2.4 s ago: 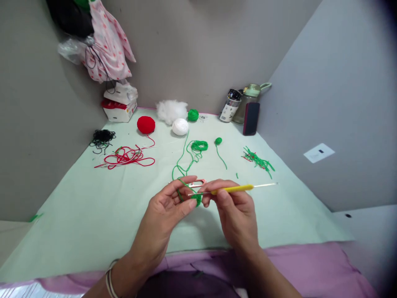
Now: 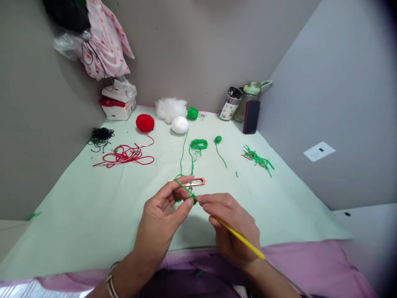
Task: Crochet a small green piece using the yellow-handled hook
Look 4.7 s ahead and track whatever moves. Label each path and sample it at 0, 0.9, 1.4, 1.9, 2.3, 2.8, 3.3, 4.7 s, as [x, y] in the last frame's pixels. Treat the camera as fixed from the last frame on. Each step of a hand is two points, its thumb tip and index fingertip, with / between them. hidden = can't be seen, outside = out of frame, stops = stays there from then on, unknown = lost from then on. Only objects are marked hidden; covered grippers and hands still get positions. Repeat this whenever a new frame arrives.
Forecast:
yellow-handled crochet hook: [243, 240] [247, 207] [234, 187] [245, 231] [244, 199] [245, 210] [233, 189] [237, 259]
right hand: [209, 216]/[196, 207] [216, 199]/[208, 194] [222, 186]/[211, 189] [211, 212]/[197, 205] [221, 198]/[209, 196] [215, 200]/[207, 195] [218, 189]/[208, 190] [210, 221]/[196, 212]

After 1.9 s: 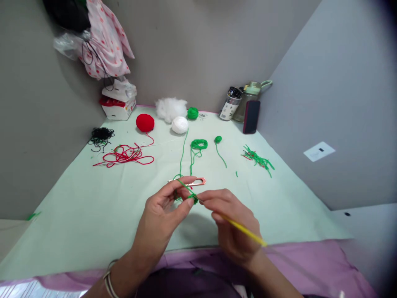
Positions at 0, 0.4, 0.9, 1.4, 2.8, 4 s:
yellow-handled crochet hook: [245, 231] [244, 199] [246, 210] [233, 189] [238, 259] [235, 182]
right hand: [211, 212]/[198, 205] [221, 198]/[209, 196] [215, 200]/[207, 195] [218, 189]/[208, 190] [210, 221]/[196, 212] [227, 183]/[216, 191]

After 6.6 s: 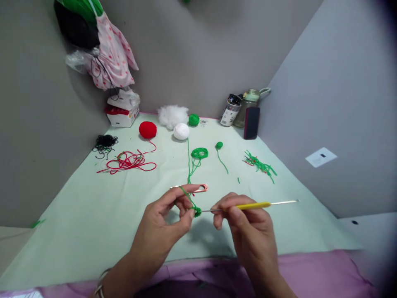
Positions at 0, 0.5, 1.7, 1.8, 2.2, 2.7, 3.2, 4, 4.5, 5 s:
yellow-handled crochet hook: [251, 206] [244, 202] [217, 153] [209, 154] [201, 162] [198, 164] [196, 164] [194, 160] [198, 163] [213, 154]
small green crochet piece with working yarn: [197, 212] [202, 214] [196, 168] [193, 166] [186, 174] [185, 174] [184, 174] [184, 168] [185, 169] [191, 162]
left hand: [192, 211]/[198, 191] [204, 210]/[202, 186] [197, 164]/[202, 159] [195, 162]/[197, 159] [190, 167]/[190, 166] [189, 167]/[187, 167] [185, 165]/[185, 167] [183, 163]/[187, 166] [187, 164]/[186, 164] [192, 156]/[187, 144]
right hand: [229, 207]/[221, 209] [227, 202]/[217, 204] [200, 160]/[194, 159] [193, 160]/[191, 156] [184, 171]/[185, 162] [184, 173]/[182, 163] [184, 169]/[183, 164] [185, 164]/[185, 159] [188, 165]/[183, 158] [199, 158]/[193, 152]

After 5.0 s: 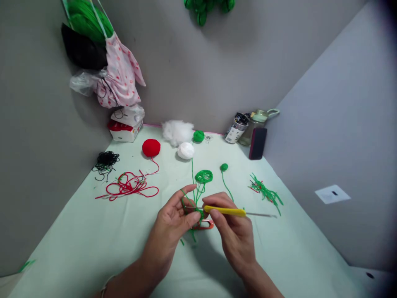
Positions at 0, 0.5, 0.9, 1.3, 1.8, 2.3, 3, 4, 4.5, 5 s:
yellow-handled crochet hook: [226, 211] [233, 198] [228, 188] [234, 191] [237, 192] [224, 192] [201, 211] [181, 203] [176, 205] [174, 213]
small green crochet piece with working yarn: [200, 214] [202, 193] [201, 187] [193, 188] [194, 188] [199, 185] [193, 185] [188, 193] [189, 195] [189, 200]
left hand: [202, 209]/[195, 186] [203, 187]/[198, 172] [203, 183]/[196, 168] [197, 179]/[198, 172] [200, 181]/[200, 175] [195, 181]/[197, 175] [194, 180]/[196, 180] [196, 185]/[191, 189] [194, 190]/[189, 192] [192, 194]/[189, 199]
right hand: [210, 211]/[203, 206] [209, 190]/[204, 187] [210, 183]/[204, 182] [214, 187]/[206, 183] [214, 189]/[207, 185] [202, 188]/[204, 186] [197, 197]/[187, 189] [196, 191]/[192, 198] [195, 189]/[192, 194] [196, 188]/[195, 197]

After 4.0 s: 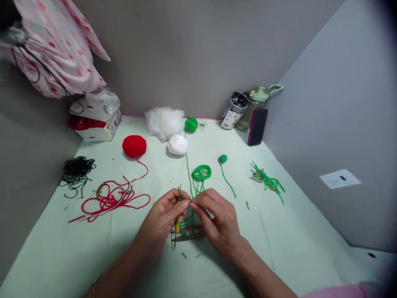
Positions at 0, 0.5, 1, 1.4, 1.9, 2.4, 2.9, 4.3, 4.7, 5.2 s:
yellow-handled crochet hook: [177, 223] [172, 225] [170, 235] [166, 241] [165, 231] [167, 231] hidden [168, 223] stops
small green crochet piece with working yarn: [185, 207] [186, 207] [186, 213] [186, 214] [182, 207] [186, 207] [185, 213] [179, 202] [175, 208] [180, 198]
left hand: [195, 199]/[188, 200] [192, 202]/[186, 202] [190, 206]/[186, 210] [198, 212]/[191, 218] [188, 203]/[182, 207] [186, 198]/[187, 205] [192, 215]/[185, 220] [184, 197]/[182, 200] [181, 200]/[181, 204] [184, 199]/[181, 206]
right hand: [194, 202]/[191, 211] [193, 199]/[190, 206] [194, 199]/[193, 210] [194, 196]/[197, 211] [207, 188]/[207, 197] [192, 201]/[194, 207] [190, 201]/[197, 213] [190, 192]/[194, 202] [188, 194]/[192, 204] [185, 209]/[177, 207]

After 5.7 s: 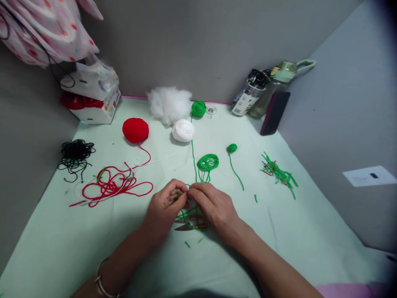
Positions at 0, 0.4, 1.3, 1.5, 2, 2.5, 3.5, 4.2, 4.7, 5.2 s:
small green crochet piece with working yarn: [187, 195] [190, 197] [193, 201] [195, 199] [194, 197] [195, 201] [190, 188] [189, 198] [192, 200] [194, 204]
left hand: [190, 194]/[186, 196] [188, 196]/[189, 199] [187, 196]/[192, 198] [187, 194]/[191, 197] [188, 195]/[192, 197] [195, 198]/[190, 196] [192, 192]/[190, 196] [189, 196]/[187, 196] [186, 196]/[190, 200] [186, 203]/[193, 203]
right hand: [195, 198]/[185, 195] [195, 194]/[190, 198] [191, 194]/[194, 197] [194, 190]/[193, 198] [194, 192]/[193, 197] [195, 192]/[194, 198] [192, 205]/[183, 203] [194, 195]/[187, 197] [195, 192]/[193, 200] [190, 194]/[192, 202]

